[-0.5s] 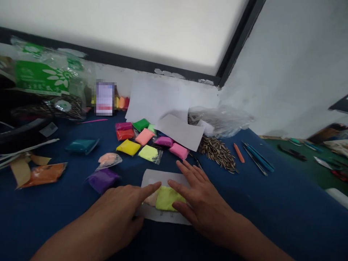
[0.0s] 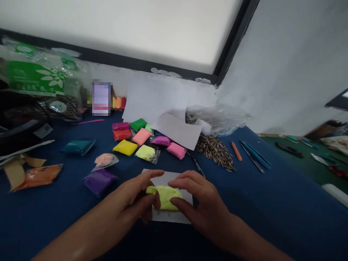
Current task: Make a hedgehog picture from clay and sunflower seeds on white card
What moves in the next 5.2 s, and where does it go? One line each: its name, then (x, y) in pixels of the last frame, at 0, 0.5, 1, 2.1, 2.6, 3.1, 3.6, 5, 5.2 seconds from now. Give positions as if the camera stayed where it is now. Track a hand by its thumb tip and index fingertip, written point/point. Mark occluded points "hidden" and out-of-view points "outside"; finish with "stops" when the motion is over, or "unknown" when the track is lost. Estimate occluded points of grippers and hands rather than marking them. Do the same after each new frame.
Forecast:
small scrap of yellow-green clay: (151, 190) (161, 192) hidden hidden hidden hidden hidden hidden hidden
left hand: (157, 190)/(162, 171) (170, 190)/(174, 201) (167, 179)/(163, 200) (151, 205)/(159, 178) (151, 205)/(158, 180) (148, 205)/(157, 181) (148, 204)/(155, 189) (148, 204)/(154, 180) (147, 204)/(155, 180)
right hand: (173, 198)/(168, 186) (163, 201)/(164, 200) (162, 190)/(164, 193) (168, 184)/(166, 185) (168, 184)/(166, 190) (179, 192)/(163, 189) (174, 195)/(155, 182) (180, 196)/(164, 184) (178, 200)/(158, 187)

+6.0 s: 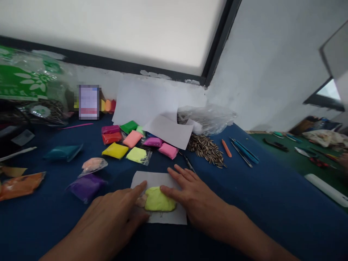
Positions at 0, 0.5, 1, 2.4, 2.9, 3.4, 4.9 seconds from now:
small scrap of yellow-green clay: hidden hidden (124, 184) (127, 184) (146, 185) (160, 194) (148, 154)
left hand: (140, 211)/(146, 182) (139, 211)/(146, 183) (137, 183)/(140, 167) (137, 181)/(136, 189) (147, 178)/(152, 165) (169, 191)/(168, 202) (146, 156)/(147, 156)
right hand: (184, 201)/(160, 186) (189, 200)/(165, 185) (170, 195)/(159, 185) (182, 208)/(170, 171) (176, 184)/(170, 179) (159, 202)/(162, 203) (147, 150)/(155, 162)

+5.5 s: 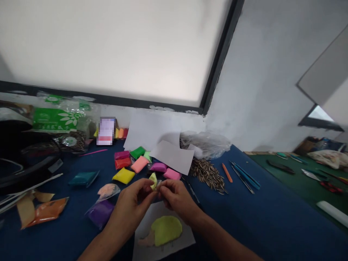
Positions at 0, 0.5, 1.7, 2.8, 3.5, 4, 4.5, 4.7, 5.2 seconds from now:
bag of yellow-green clay: (153, 181) (157, 191) (154, 191) (148, 190) (149, 193) (147, 186) (149, 183) stops
left hand: (157, 190)/(156, 187) (156, 188)/(155, 194) (152, 188)/(156, 182) (155, 189)/(155, 174) (163, 191)/(160, 192) (156, 184)/(156, 183) (142, 205)/(148, 201) (141, 206)/(144, 203) (142, 205)/(147, 204)
right hand: (158, 187)/(157, 192) (157, 184)/(162, 194) (156, 194)/(150, 190) (157, 189)/(155, 196) (159, 188)/(161, 192) (161, 183)/(165, 194) (167, 180)/(169, 182) (183, 196)/(185, 204) (188, 196)/(186, 199)

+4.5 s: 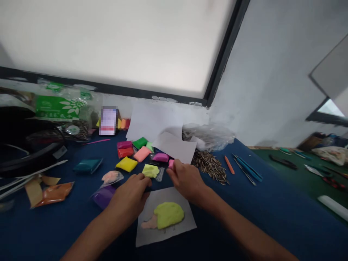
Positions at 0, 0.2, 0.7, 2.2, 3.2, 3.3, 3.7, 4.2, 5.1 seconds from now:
left hand: (144, 192)/(150, 188) (144, 193)/(147, 191) (145, 192)/(149, 191) (147, 191)/(153, 192) (152, 193)/(159, 192) (152, 193)/(160, 192) (150, 192)/(157, 190) (140, 177)/(146, 178) (141, 180)/(148, 178)
right hand: (169, 169)/(171, 171) (185, 184)/(187, 192) (190, 185)/(188, 188) (186, 189)/(183, 194) (197, 165)/(196, 168) (191, 169)/(190, 173) (192, 177)/(193, 182) (171, 187)/(170, 190) (160, 166)/(158, 169)

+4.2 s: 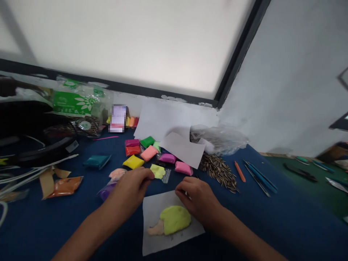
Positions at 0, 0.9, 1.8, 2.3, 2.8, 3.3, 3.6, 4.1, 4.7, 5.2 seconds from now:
bag of black clay: hidden hidden (161, 172) (166, 186) (162, 185) (167, 174) (165, 174) (167, 184) (164, 183) (164, 187)
left hand: (147, 177)/(153, 179) (147, 181)/(154, 179) (170, 174)/(169, 170) (175, 193)/(175, 191) (168, 185)/(167, 188) (165, 175)/(161, 169) (173, 182)/(171, 194) (171, 188)/(169, 166) (173, 185)/(170, 184) (172, 184)/(169, 187)
right hand: (177, 190)/(176, 194) (166, 168)/(164, 171) (169, 185)/(162, 183) (174, 181)/(175, 187) (175, 185)/(175, 189) (173, 185)/(180, 190) (170, 187)/(175, 194) (178, 179)/(188, 181) (174, 187)/(172, 187) (169, 194)/(168, 192)

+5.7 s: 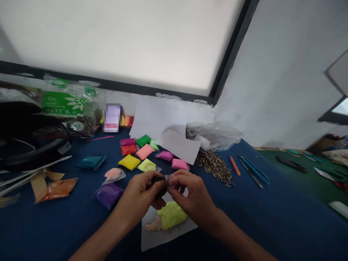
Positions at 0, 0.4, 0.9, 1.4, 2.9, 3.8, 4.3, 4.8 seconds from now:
bag of black clay: (162, 185) (161, 186) (160, 182) (157, 181) (148, 197) (145, 201) (146, 203) (145, 213)
left hand: (171, 179)/(167, 185) (167, 182)/(166, 180) (170, 181)/(166, 179) (171, 179)/(163, 178) (169, 175)/(163, 180) (167, 172)/(162, 187) (169, 177)/(164, 185) (172, 177)/(169, 200)
right hand: (170, 188)/(167, 190) (165, 192)/(162, 190) (168, 187)/(168, 190) (170, 185)/(171, 189) (169, 188)/(160, 173) (174, 178)/(172, 180) (171, 182)/(171, 179) (169, 188)/(167, 191)

